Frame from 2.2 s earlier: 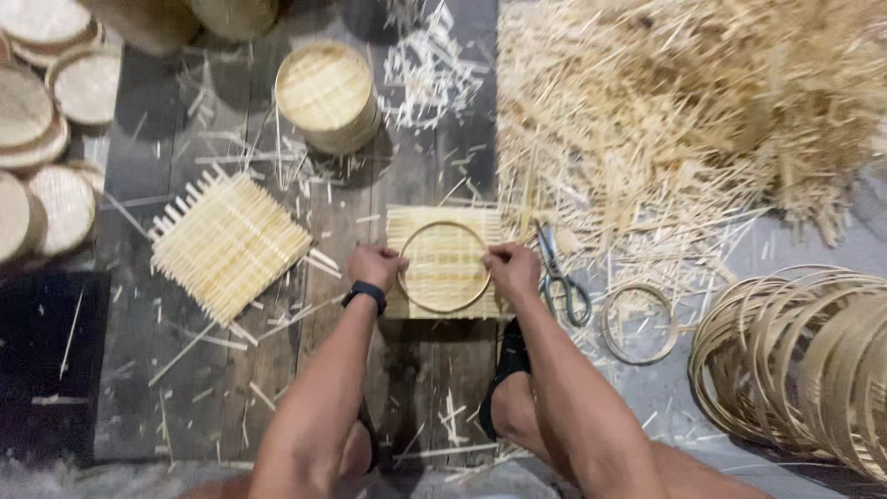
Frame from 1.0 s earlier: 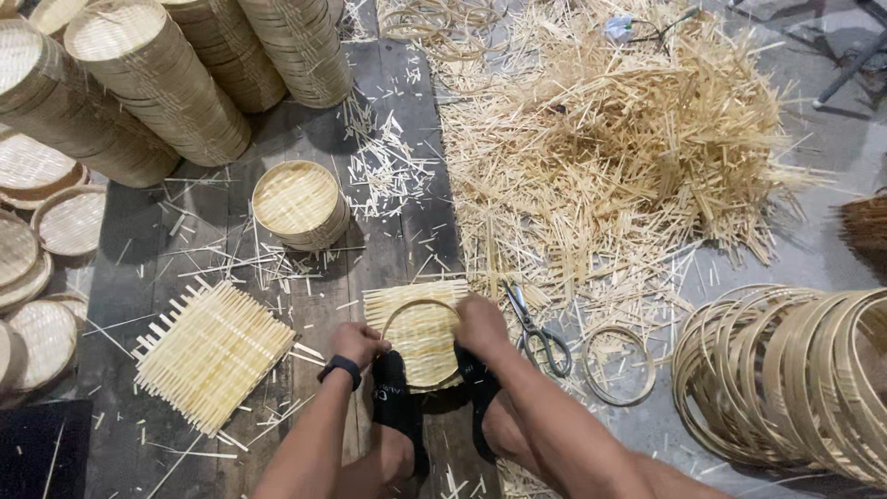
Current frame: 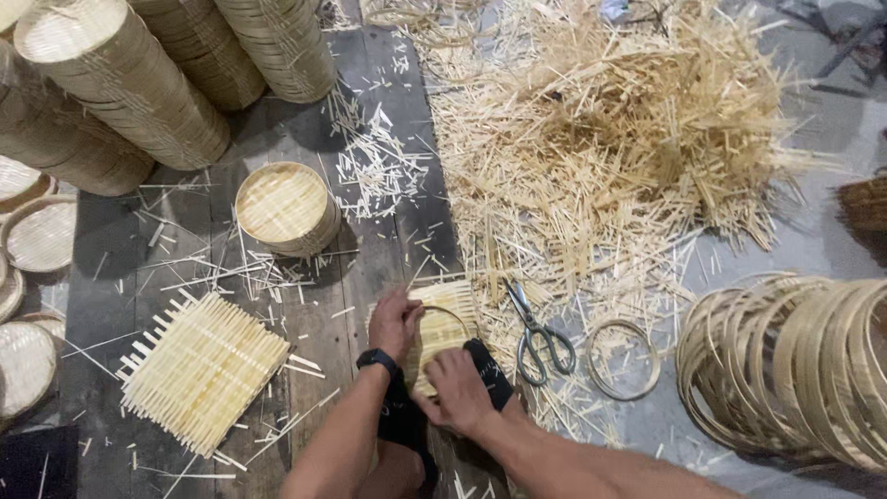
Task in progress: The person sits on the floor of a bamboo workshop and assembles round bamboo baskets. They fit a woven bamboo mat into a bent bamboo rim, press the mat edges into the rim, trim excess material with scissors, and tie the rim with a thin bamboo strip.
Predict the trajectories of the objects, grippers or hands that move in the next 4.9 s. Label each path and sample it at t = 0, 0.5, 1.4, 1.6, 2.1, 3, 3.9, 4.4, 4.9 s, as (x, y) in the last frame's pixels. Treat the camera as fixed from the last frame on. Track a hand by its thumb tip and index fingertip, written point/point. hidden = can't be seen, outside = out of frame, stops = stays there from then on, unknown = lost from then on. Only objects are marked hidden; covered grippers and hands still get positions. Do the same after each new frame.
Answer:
woven bamboo mat: (438, 330) (439, 357) (428, 323) (418, 341) (418, 353) hidden hidden hidden hidden
metal scissors: (536, 337) (536, 337) (536, 337) (536, 337) (536, 337) (526, 333) (494, 337) (486, 330) (488, 331)
left hand: (422, 308)/(418, 301) (425, 307)/(423, 299) (409, 299)/(411, 299) (408, 296)/(408, 300) (419, 316)/(408, 315) (445, 360)/(416, 320) (444, 369)/(431, 312) (448, 366)/(426, 310) (440, 358)/(412, 313)
right hand: (415, 393)/(432, 371) (436, 389)/(438, 378) (413, 383)/(417, 339) (418, 293)/(425, 302) (462, 301)/(474, 297) (528, 338)/(554, 316) (499, 354)/(524, 334) (504, 334)/(513, 322) (496, 342)/(513, 324)

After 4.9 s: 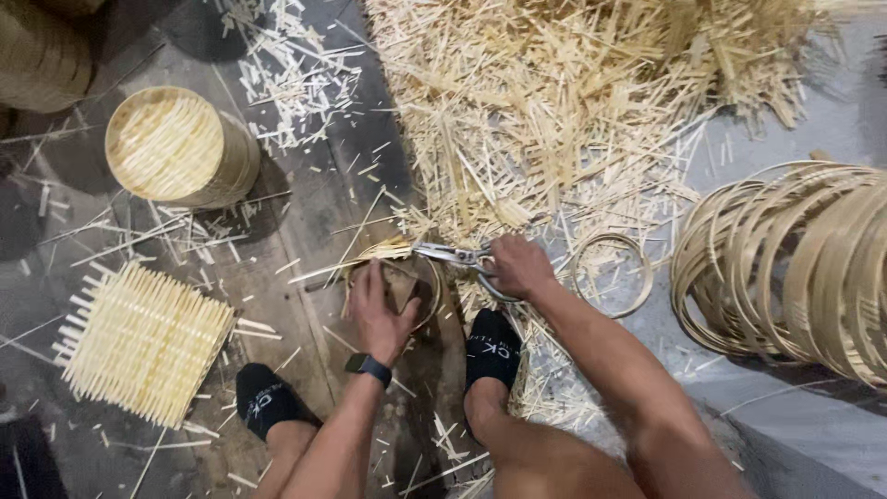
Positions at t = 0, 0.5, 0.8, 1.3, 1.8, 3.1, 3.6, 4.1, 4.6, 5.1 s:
thin bamboo rim hoop: (394, 292) (400, 294) (400, 287) (393, 288) (392, 286) (400, 291) (383, 287) (390, 293) (401, 302) (413, 303)
round wooden mold with block handle: (396, 291) (406, 292) (404, 288) (400, 287) (398, 284) (407, 292) (385, 284) (389, 294) (399, 306) (412, 307)
metal scissors: (468, 261) (451, 263) (456, 262) (462, 265) (456, 254) (447, 256) (507, 239) (542, 207) (511, 225) (511, 225)
left hand: (412, 303)/(373, 257) (399, 316)/(410, 262) (427, 301)/(373, 258) (417, 314)/(389, 254) (414, 305)/(379, 256) (410, 333)/(423, 283) (411, 297)/(378, 258) (362, 264)/(347, 258) (383, 263)/(381, 263) (394, 264)/(391, 260)
right hand: (478, 274)/(497, 251) (479, 269)/(492, 252) (482, 276)/(493, 243) (485, 270)/(496, 252) (489, 264)/(495, 245) (476, 263)/(482, 244) (503, 258)/(523, 248) (524, 212)/(550, 217) (597, 180)/(622, 168) (439, 271)/(442, 272)

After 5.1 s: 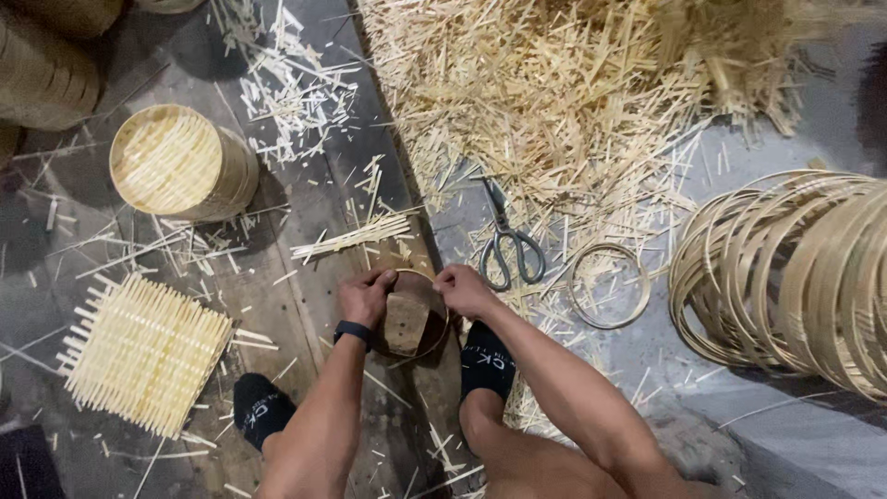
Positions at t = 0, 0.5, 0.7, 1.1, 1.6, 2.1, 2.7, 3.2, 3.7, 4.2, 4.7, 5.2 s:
woven bamboo mat: hidden hidden hidden hidden hidden hidden (364, 301) (238, 162) (153, 139) (150, 153) stops
thin bamboo rim hoop: (409, 313) (406, 314) (405, 314) (403, 300) (390, 297) (388, 311) (364, 301) (238, 162) (153, 139) (150, 153) stops
round wooden mold with block handle: (407, 317) (404, 317) (404, 315) (401, 296) (400, 302) (405, 309) (473, 305) (473, 303) (468, 298) (400, 288) (375, 292) (375, 292)
woven bamboo mat: (147, 353) (147, 353) (147, 353) (147, 353) (147, 353) (147, 353) (147, 353) (147, 353) (147, 353) (147, 353) (145, 326) (139, 327)
left hand: (390, 274)/(387, 271) (363, 295)/(355, 295) (365, 313)/(362, 314) (365, 322)/(365, 317) (371, 334)/(367, 324) (355, 290)/(362, 299) (311, 330)/(307, 305) (246, 222)/(247, 214) (195, 189)/(205, 180) (359, 276)/(371, 280) (174, 353)/(149, 333) (188, 362)/(154, 350)
right hand: (433, 281)/(437, 282) (436, 302)/(446, 306) (437, 301)/(443, 307) (436, 306)/(435, 308) (439, 301)/(448, 294) (427, 303)/(431, 290) (478, 302)/(480, 291) (480, 298)/(480, 288) (475, 294)/(478, 284) (443, 265)/(428, 269) (435, 290)/(434, 303) (443, 298)/(440, 304)

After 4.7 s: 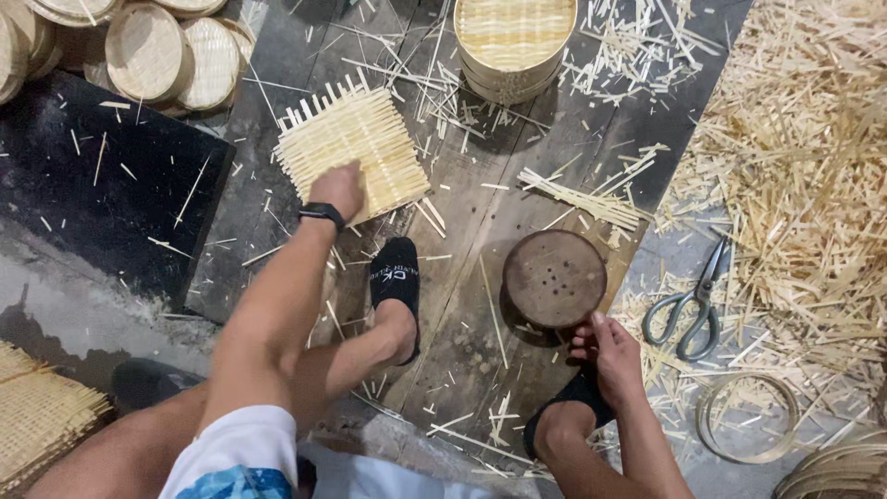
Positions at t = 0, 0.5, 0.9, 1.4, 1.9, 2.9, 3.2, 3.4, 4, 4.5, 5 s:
woven bamboo mat: (353, 155) (352, 153) (263, 57) (555, 282) (530, 281) (562, 300) stops
thin bamboo rim hoop: hidden hidden hidden hidden hidden (700, 396) (636, 460) outside (604, 319) (567, 331) (552, 290)
left hand: (360, 194)/(352, 163) (366, 210)/(351, 181) (233, 95)/(230, 85) (509, 329)/(520, 312) (492, 267)/(484, 249) (625, 313)/(650, 316) (634, 360)/(640, 384) (625, 325)/(617, 407) (525, 246)/(544, 270) (535, 249)/(527, 276) (507, 262)/(502, 253)
right hand: (598, 317)/(584, 325) (597, 327)/(585, 328) (609, 327)/(592, 327) (590, 305)/(597, 304) (600, 315)/(613, 306) (771, 485)/(755, 467) (676, 447)/(700, 428) (615, 427)/(625, 414) (738, 352)/(673, 342) (656, 335)/(628, 336) (605, 302)/(613, 297)

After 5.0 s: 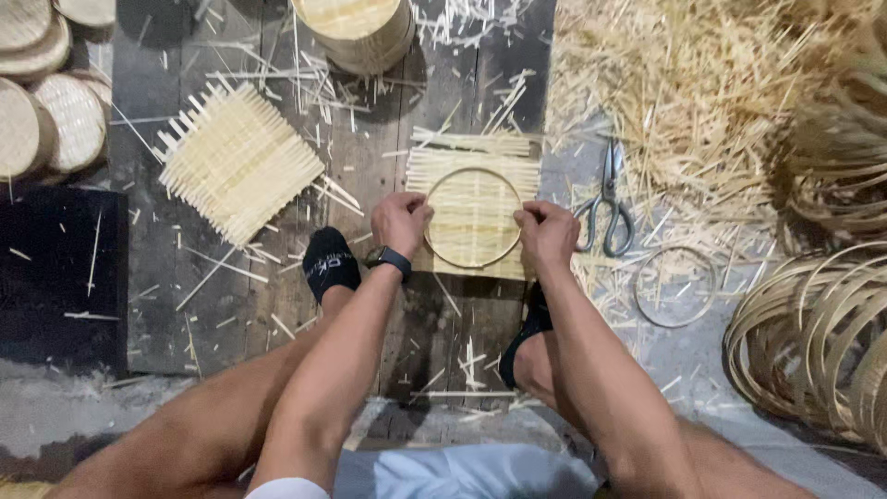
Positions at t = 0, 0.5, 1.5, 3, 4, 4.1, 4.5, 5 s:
metal scissors: (607, 205) (607, 205) (607, 205) (607, 205) (597, 241) (595, 248) (547, 218) (558, 221)
woven bamboo mat: (473, 212) (473, 212) (479, 179) (466, 227) hidden hidden hidden hidden
left hand: (427, 207)/(420, 200) (425, 212)/(418, 207) (471, 173)/(470, 164) (470, 201)/(461, 186) (495, 237)/(496, 184) (494, 238)/(504, 187) (496, 245)/(495, 188) (494, 246)/(502, 198)
right hand: (520, 211)/(527, 205) (518, 217)/(523, 209) (438, 267)/(466, 219) (599, 196)/(614, 202) (583, 281)/(584, 265) (574, 278)/(590, 281) (560, 232)/(585, 224) (567, 230)/(584, 223)

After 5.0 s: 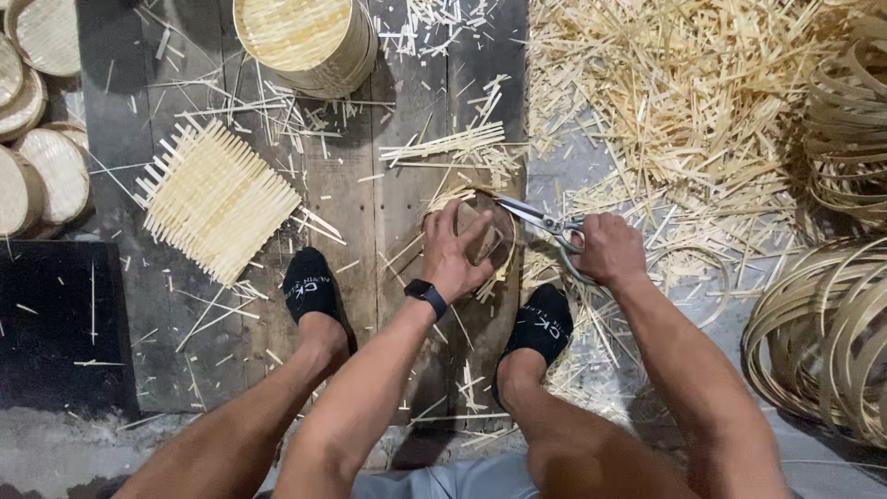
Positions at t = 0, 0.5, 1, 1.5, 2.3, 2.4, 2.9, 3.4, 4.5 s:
round wooden mold with block handle: (474, 236) (478, 233) (475, 240) (471, 237) (475, 239) (474, 238) (473, 238) (480, 249) (482, 272)
metal scissors: (554, 231) (538, 225) (553, 237) (542, 227) (535, 227) (540, 226) (549, 230) (615, 206) (621, 217)
thin bamboo rim hoop: (470, 237) (472, 233) (466, 239) (466, 236) (471, 238) (470, 237) (468, 236) (480, 246) (484, 268)
left hand: (488, 264)/(490, 213) (496, 253)/(471, 202) (473, 267)/(484, 212) (497, 254)/(467, 209) (496, 262)/(474, 201) (492, 259)/(468, 200) (474, 270)/(489, 213) (482, 242)/(455, 208) (446, 220)/(442, 217)
right hand: (567, 237)/(585, 228) (553, 244)/(584, 223) (567, 241)/(581, 236) (552, 242)/(583, 219) (559, 238)/(582, 225) (561, 239)/(576, 223) (560, 245)/(591, 239) (592, 238)/(625, 223) (520, 260)/(525, 259)

